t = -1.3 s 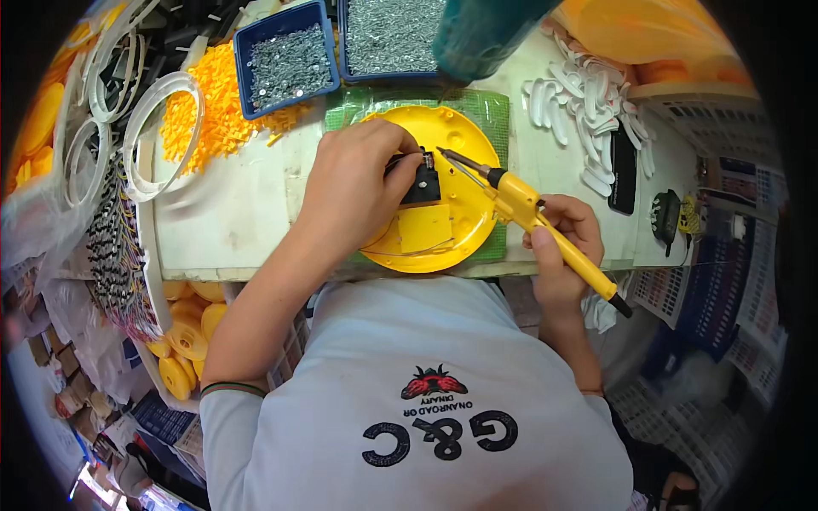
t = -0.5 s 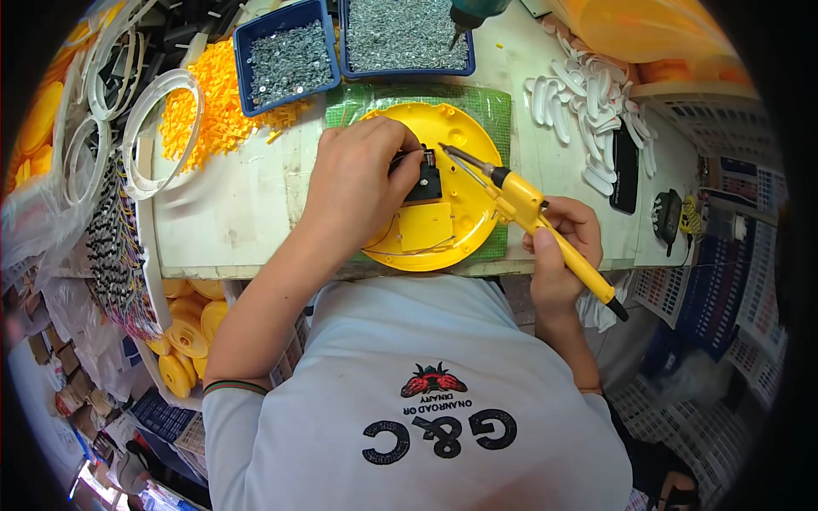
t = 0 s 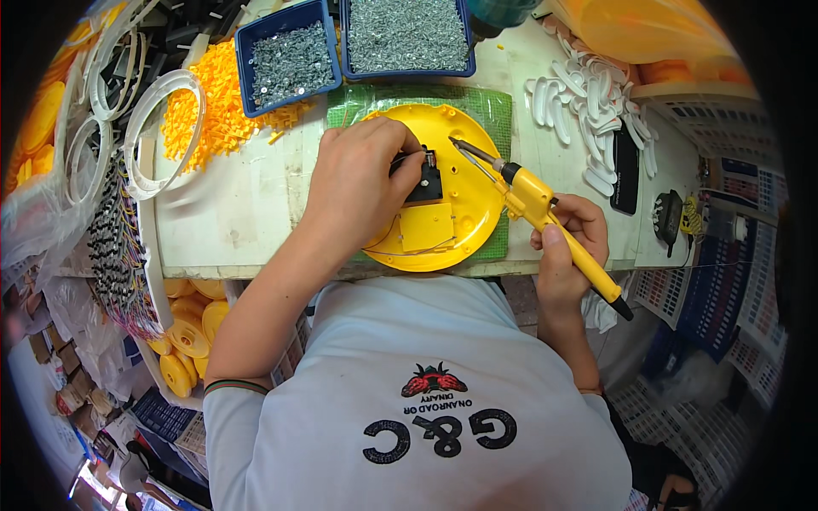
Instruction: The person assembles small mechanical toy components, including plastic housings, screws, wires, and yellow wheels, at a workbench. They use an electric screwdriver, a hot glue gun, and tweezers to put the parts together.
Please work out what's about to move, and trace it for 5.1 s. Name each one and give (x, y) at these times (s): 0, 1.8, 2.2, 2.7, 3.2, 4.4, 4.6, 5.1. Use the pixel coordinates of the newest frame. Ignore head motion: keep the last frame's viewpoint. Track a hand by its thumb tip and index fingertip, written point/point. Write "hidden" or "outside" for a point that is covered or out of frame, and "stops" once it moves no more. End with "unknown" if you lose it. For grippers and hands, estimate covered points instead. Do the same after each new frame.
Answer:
yellow soldering iron: hidden (555, 208) (561, 201) (698, 264) stops
yellow round base housing: (435, 194) (435, 194) (435, 194) (435, 194) (435, 194) (402, 178) (400, 182) (405, 186)
black gearbox module: (424, 180) (428, 181) (428, 179) (403, 180) (390, 179) (394, 195) (394, 198) (401, 195)
left hand: (415, 155)/(402, 155) (413, 172)/(407, 168) (412, 172)/(404, 168) (392, 170)/(384, 168) (342, 164)/(341, 143) (289, 153)/(282, 145) (329, 194)/(327, 183) (346, 200)/(350, 199)

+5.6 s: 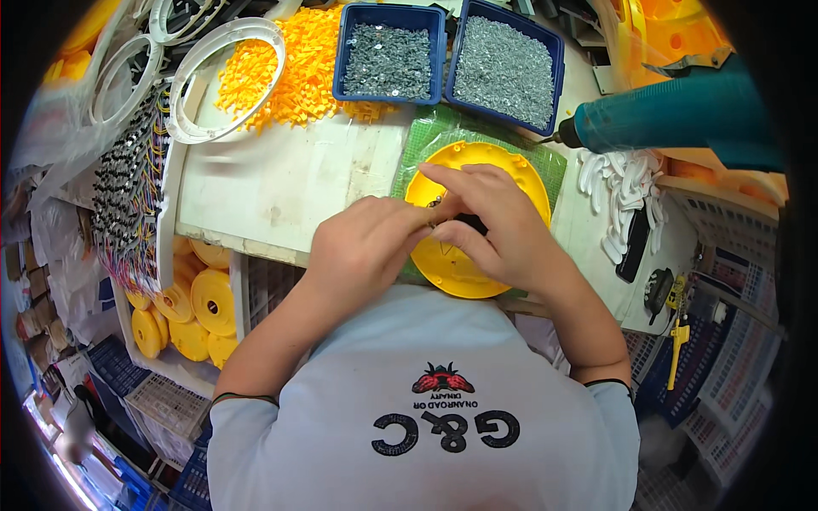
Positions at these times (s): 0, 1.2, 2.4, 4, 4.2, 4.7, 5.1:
yellow round cover with center hole: hidden hidden hidden hidden (742, 218) (348, 175) (180, 246)
white plastic ring: (226, 80) (226, 80) (226, 80) (226, 80) (226, 80) (226, 80) (216, 94)
left hand: (421, 236)/(430, 215) (406, 223)/(437, 205) (397, 213)/(409, 184) (391, 206)/(403, 183) (375, 209)/(381, 181) (404, 355)/(424, 245) (183, 300)/(172, 265)
right hand: (434, 241)/(424, 190) (483, 243)/(492, 197) (503, 153)/(498, 143) unknown

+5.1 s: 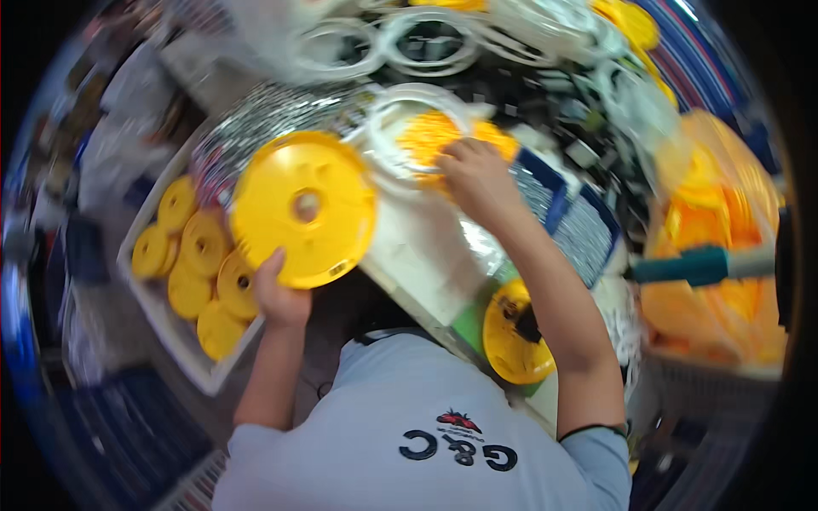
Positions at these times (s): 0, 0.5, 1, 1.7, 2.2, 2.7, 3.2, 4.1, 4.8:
yellow round base housing: (518, 335) (518, 335) (518, 335) (518, 335) (518, 335) (518, 335) (502, 324) hidden (569, 323)
yellow round cover with center hole: (305, 208) (445, 232) (478, 286) (503, 301) (526, 253) (589, 355) (545, 334) (532, 328) (549, 343)
white plastic ring: (419, 133) (457, 229) (513, 285) (506, 304) (525, 252) (583, 350) hidden hidden hidden
left hand: (276, 250)/(279, 216) (417, 242)/(413, 200) (402, 222)/(450, 225) (464, 277)/(478, 235) (477, 197)/(486, 197) (524, 271)/(517, 251) (492, 298)/(499, 279) (493, 295)/(503, 283) (531, 323)/(547, 275)
right hand: (445, 174)/(444, 163) (466, 318)/(445, 298) (576, 296)/(580, 271) (562, 304)/(557, 297) (536, 322)/(536, 296) (570, 351)/(568, 334) (541, 350)/(558, 331) (528, 349)/(535, 326) (588, 344)/(583, 320)

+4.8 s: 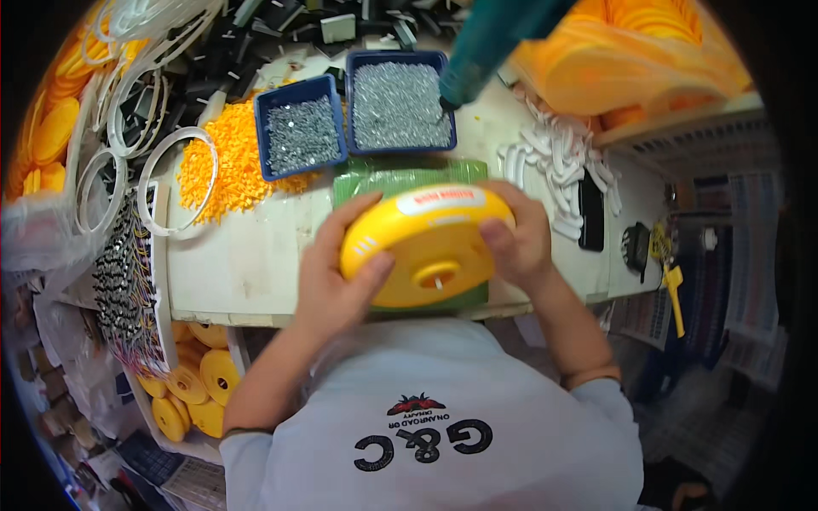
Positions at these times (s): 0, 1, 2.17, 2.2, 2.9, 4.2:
left hand: (388, 258)/(361, 195) (367, 210)/(370, 181) (380, 261)/(376, 251) (379, 262)/(375, 253) (377, 262)/(375, 253) (365, 133)/(373, 121)
right hand: (476, 227)/(467, 188) (416, 103)/(419, 98) (435, 104)/(438, 98) (439, 109)/(442, 102) (460, 157)/(458, 146) (450, 164)/(449, 163)

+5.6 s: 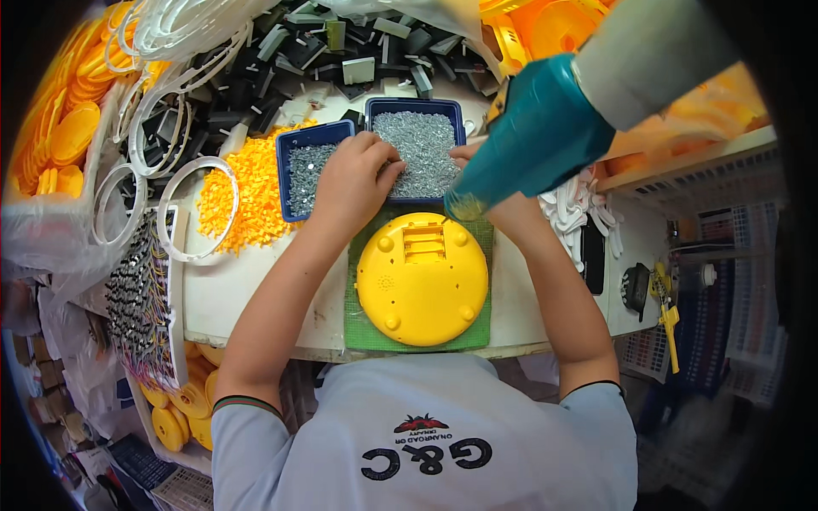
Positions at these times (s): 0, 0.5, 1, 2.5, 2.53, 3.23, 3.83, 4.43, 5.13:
teal electric screwdriver: (534, 134) (534, 134) (534, 134) (534, 134) (534, 134) (534, 134) (571, 136) (555, 231) (573, 256)
left hand: (400, 169)/(393, 165) (356, 228)/(352, 223) (359, 265)/(357, 263) (337, 274)/(338, 266) (340, 282)/(342, 274) (398, 338)/(396, 334) (398, 312)/(394, 279) (449, 248)/(432, 211) (445, 257)/(443, 222)
right hand: (464, 168)/(461, 159) (489, 270)/(488, 266) (499, 266)/(499, 259) (493, 300)/(497, 294) (486, 312)/(489, 305) (488, 293)/(496, 281) (629, 174)/(512, 126) (593, 256)/(476, 210) (576, 258)/(483, 235)

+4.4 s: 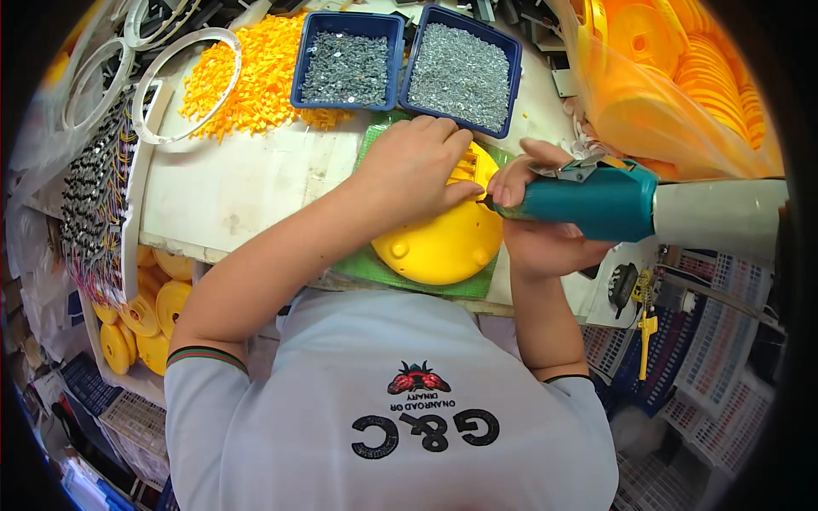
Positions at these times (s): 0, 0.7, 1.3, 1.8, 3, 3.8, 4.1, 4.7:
yellow round base housing: (437, 215) (437, 215) (437, 215) (437, 215) (418, 212) (431, 208) (445, 211) (445, 211)
teal electric screwdriver: (582, 202) (600, 215) (612, 252) (512, 270) (488, 143) (534, 102) (617, 163) (583, 155)
left hand: (471, 184)/(462, 139) (467, 192)/(475, 154) (470, 189)/(473, 143) (465, 175)/(475, 150) (405, 197)/(381, 141) (436, 169)/(424, 126) (479, 193)/(481, 148) (498, 194)/(491, 141)
right hand: (635, 241)/(534, 150) (629, 236)/(542, 179) (593, 247)/(533, 190) (420, 237)/(413, 233) (546, 206)/(394, 120) (590, 143)/(465, 67) (650, 204)/(577, 105) (616, 185)/(537, 113)

